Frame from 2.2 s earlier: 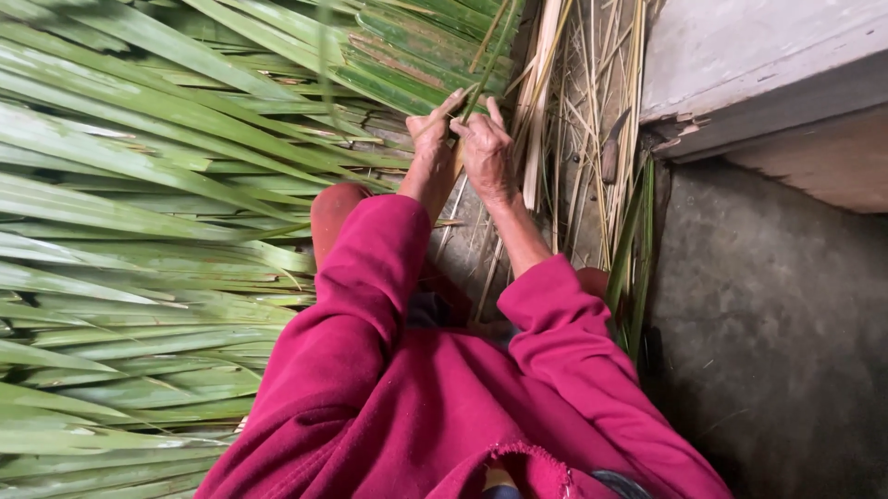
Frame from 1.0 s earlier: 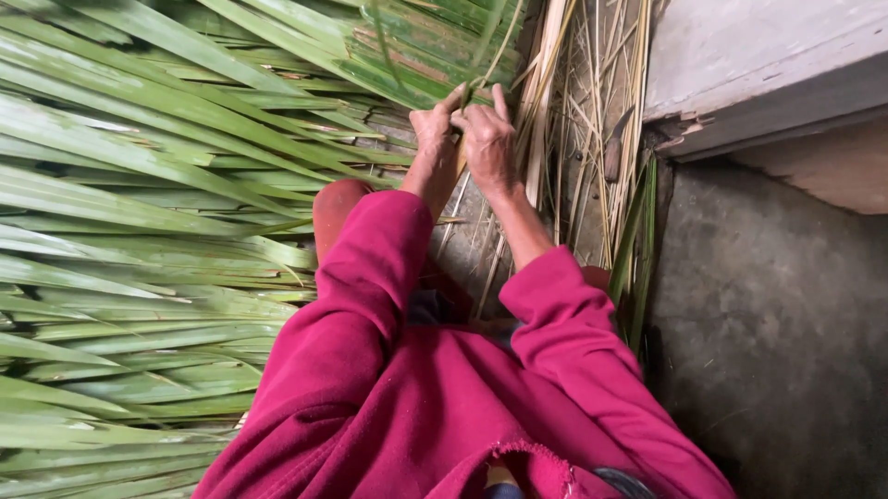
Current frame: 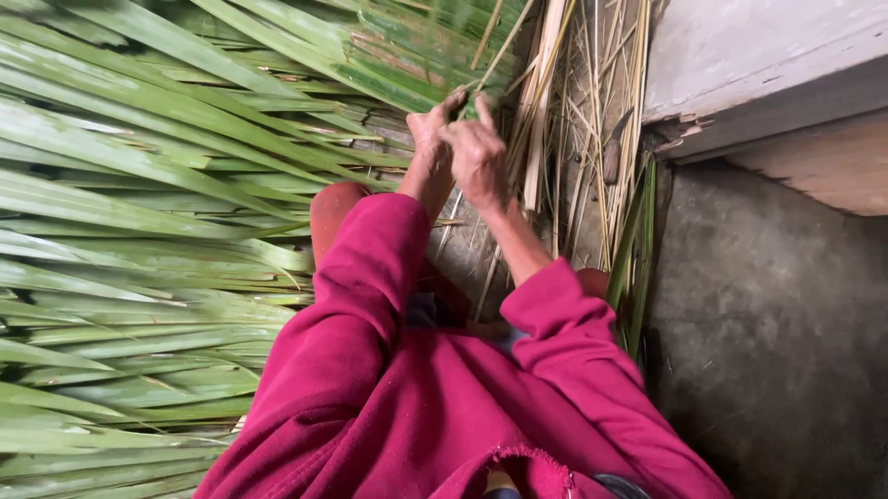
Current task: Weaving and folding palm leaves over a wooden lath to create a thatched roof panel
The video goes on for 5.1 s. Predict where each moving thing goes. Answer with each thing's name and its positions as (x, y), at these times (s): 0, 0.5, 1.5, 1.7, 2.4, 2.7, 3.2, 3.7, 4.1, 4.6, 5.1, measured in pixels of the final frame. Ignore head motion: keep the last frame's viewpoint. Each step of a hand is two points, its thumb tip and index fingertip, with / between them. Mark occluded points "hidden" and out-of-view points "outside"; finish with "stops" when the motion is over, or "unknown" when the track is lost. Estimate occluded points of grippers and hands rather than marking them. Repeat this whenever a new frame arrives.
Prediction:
long thin stitching strip: (465, 55) (463, 57) (471, 70) (470, 55) (469, 58) (445, 156) (447, 139) (453, 134) (406, 232) (431, 233) (441, 136)
left hand: (456, 102)/(455, 94) (462, 90)/(461, 100) (467, 86)/(457, 100) (460, 89)/(456, 97) (453, 96)/(442, 109) (459, 91)/(447, 98) (471, 114)/(457, 90) (463, 90)/(452, 101) (459, 93)/(447, 102) (464, 90)/(450, 103) (466, 80)/(458, 98)
right hand: (452, 127)/(444, 137) (457, 128)/(458, 130) (442, 141)/(450, 140) (450, 126)/(456, 113) (448, 125)/(455, 124) (455, 120)/(461, 116) (454, 123)/(456, 122) (447, 119)/(452, 120) (447, 125)/(452, 122) (456, 117)/(452, 121) (445, 127)/(447, 130)

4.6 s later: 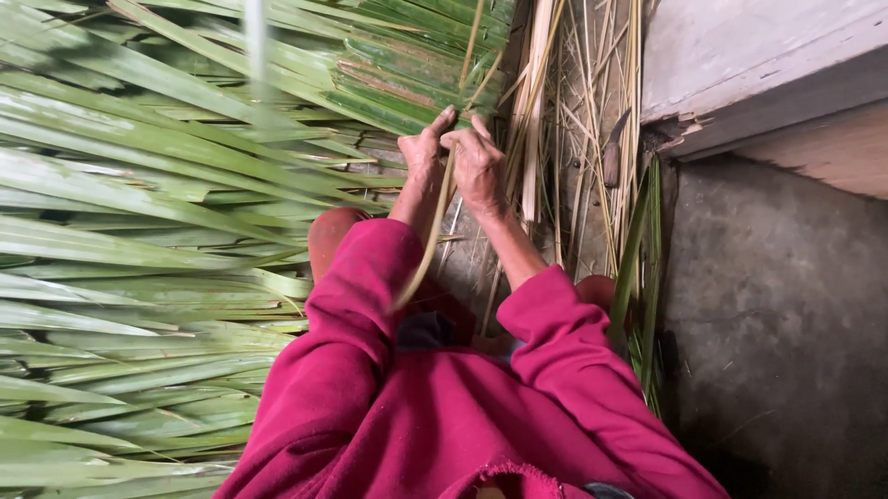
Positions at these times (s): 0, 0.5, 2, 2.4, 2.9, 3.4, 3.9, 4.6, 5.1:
palm thatch panel on wooden lath: (422, 64) (422, 64) (424, 64) (428, 62) (430, 62) (429, 64) (435, 61) (440, 62) (446, 67)
long thin stitching strip: (429, 249) (432, 155) (464, 192) (460, 149) (472, 132) (553, 145) (462, 138) (414, 100) (422, 96)
left hand: (455, 108)/(444, 122) (455, 99)/(450, 117) (449, 105)/(449, 121) (454, 113)/(451, 108) (456, 108)/(455, 106) (453, 107)/(454, 110) (459, 121)/(461, 104) (468, 98)/(469, 96) (471, 95)/(475, 106)
right hand: (446, 136)/(443, 140) (436, 147)/(439, 150) (441, 145)/(444, 121) (442, 147)/(452, 121) (455, 130)/(459, 132) (450, 141)/(450, 141) (439, 141)/(454, 145) stops

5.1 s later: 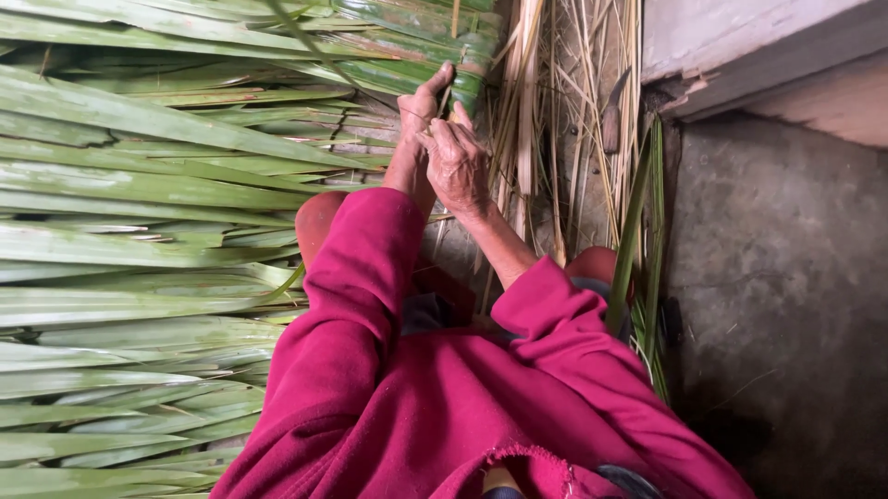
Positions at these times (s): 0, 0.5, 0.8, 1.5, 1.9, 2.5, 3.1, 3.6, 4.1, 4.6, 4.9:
palm thatch panel on wooden lath: (419, 42) (420, 36) (427, 46) (427, 56) stops
long thin stitching strip: (354, 83) (411, 102) (445, 237) (360, 204) stops
pair of dark green palm leaves: (638, 229) (638, 229) (638, 229) (642, 192) (652, 199) (673, 247) (554, 206) (533, 179) (525, 173) (533, 171) (561, 183)
left hand: (446, 71)/(451, 82) (441, 70)/(446, 94) (429, 82)/(437, 108) (452, 170)/(451, 159) (496, 198)/(493, 189) (481, 190)/(480, 187) (511, 143)/(508, 138) (518, 151)/(501, 134) (508, 146)/(505, 132) (514, 129)/(508, 113) (514, 141)/(512, 135)
right hand: (423, 134)/(430, 129) (423, 134)/(427, 136) (423, 161)/(434, 111) (632, 220)/(650, 210) (631, 234)/(663, 224) (663, 255)/(680, 258) (556, 217)/(554, 203) (528, 180)/(544, 129) (537, 165)/(533, 128) (530, 173)/(547, 155) (564, 166)/(574, 124)

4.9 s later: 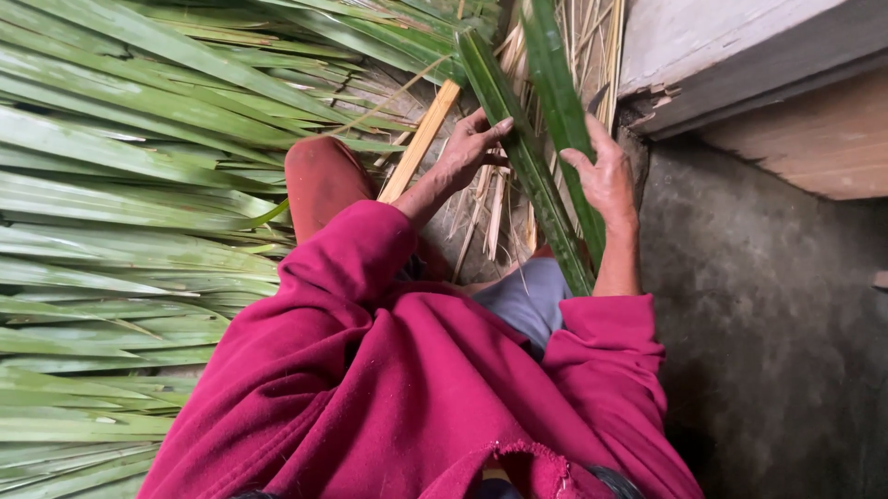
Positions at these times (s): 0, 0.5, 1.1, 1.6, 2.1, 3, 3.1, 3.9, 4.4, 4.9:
pair of dark green palm leaves: (558, 166) (562, 204) (561, 199) (544, 158) (474, 125) (443, 104) (442, 104) (439, 99) (448, 120) (443, 113)
left hand: (514, 123)/(513, 118) (513, 155)/(513, 150) (512, 142)/(511, 150) (416, 94)/(411, 108) (384, 71)/(384, 88) (379, 67)/(378, 82) (378, 66)/(375, 78) (432, 91)/(433, 122) (432, 100)/(428, 114) (426, 104)/(427, 105)
right hand: (560, 154)/(576, 114) (559, 192)/(563, 142) (555, 191)/(550, 144) (485, 123)/(486, 94) (490, 130)/(489, 92) (461, 111)/(481, 137) (457, 107)/(477, 134) (447, 102)/(469, 124) (447, 102)/(466, 119) (455, 93)/(462, 105)

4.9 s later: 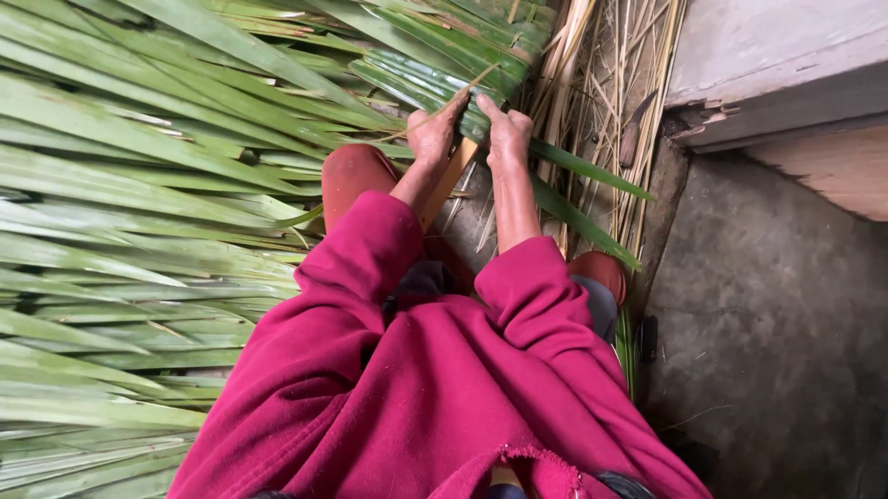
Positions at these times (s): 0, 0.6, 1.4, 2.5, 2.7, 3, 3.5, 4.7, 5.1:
palm thatch panel on wooden lath: (469, 35) outside (487, 8) outside outside outside (490, 1) outside outside
pair of dark green palm leaves: (469, 118) (479, 67) (446, 71) (447, 78) (448, 80) (448, 76) (451, 69) stops
left hand: (452, 108)/(453, 109) (474, 39)/(461, 41) (428, 47)/(430, 48) (429, 52)/(433, 56) (430, 53)/(435, 60) (428, 51)/(432, 56) (427, 43)/(431, 50) (425, 41)/(430, 41) (424, 34)/(426, 47)
right hand: (483, 99)/(490, 111) (520, 81)/(519, 88) (519, 78)/(527, 82) (550, 73)/(541, 43) (554, 76)/(545, 45) (551, 80)/(546, 55) (543, 89)/(541, 68) (537, 91)/(526, 79) (536, 86)/(521, 81)

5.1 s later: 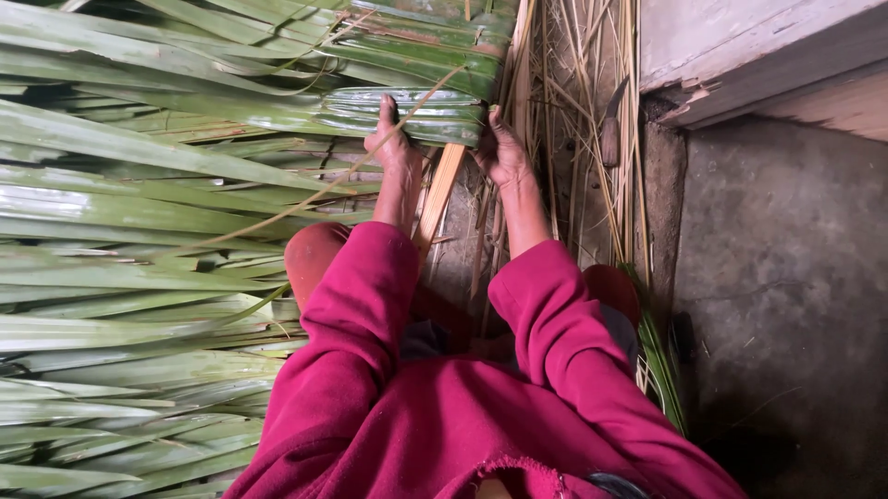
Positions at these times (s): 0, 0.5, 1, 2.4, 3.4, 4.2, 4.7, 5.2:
palm thatch panel on wooden lath: (423, 47) (423, 47) (422, 53) (421, 49) (421, 39) (419, 41) (417, 41) (443, 26)
pair of dark green palm leaves: (409, 116) (409, 113) (408, 115) (405, 107) (408, 96) (411, 90) (410, 91) (417, 64)
left hand: (383, 94)/(389, 103) (381, 97)/(392, 101) (382, 100)/(386, 100) (380, 88)/(392, 99) (381, 73)/(395, 98) (378, 72)/(393, 99) (380, 67)/(399, 98) (432, 53)/(441, 92)
right hand: (497, 111)/(482, 109) (488, 112)/(487, 106) (482, 112)/(475, 106) (483, 108)/(490, 92) (485, 100)/(481, 97) (462, 121)/(480, 98) (478, 109)/(483, 94) (512, 87)/(497, 78)

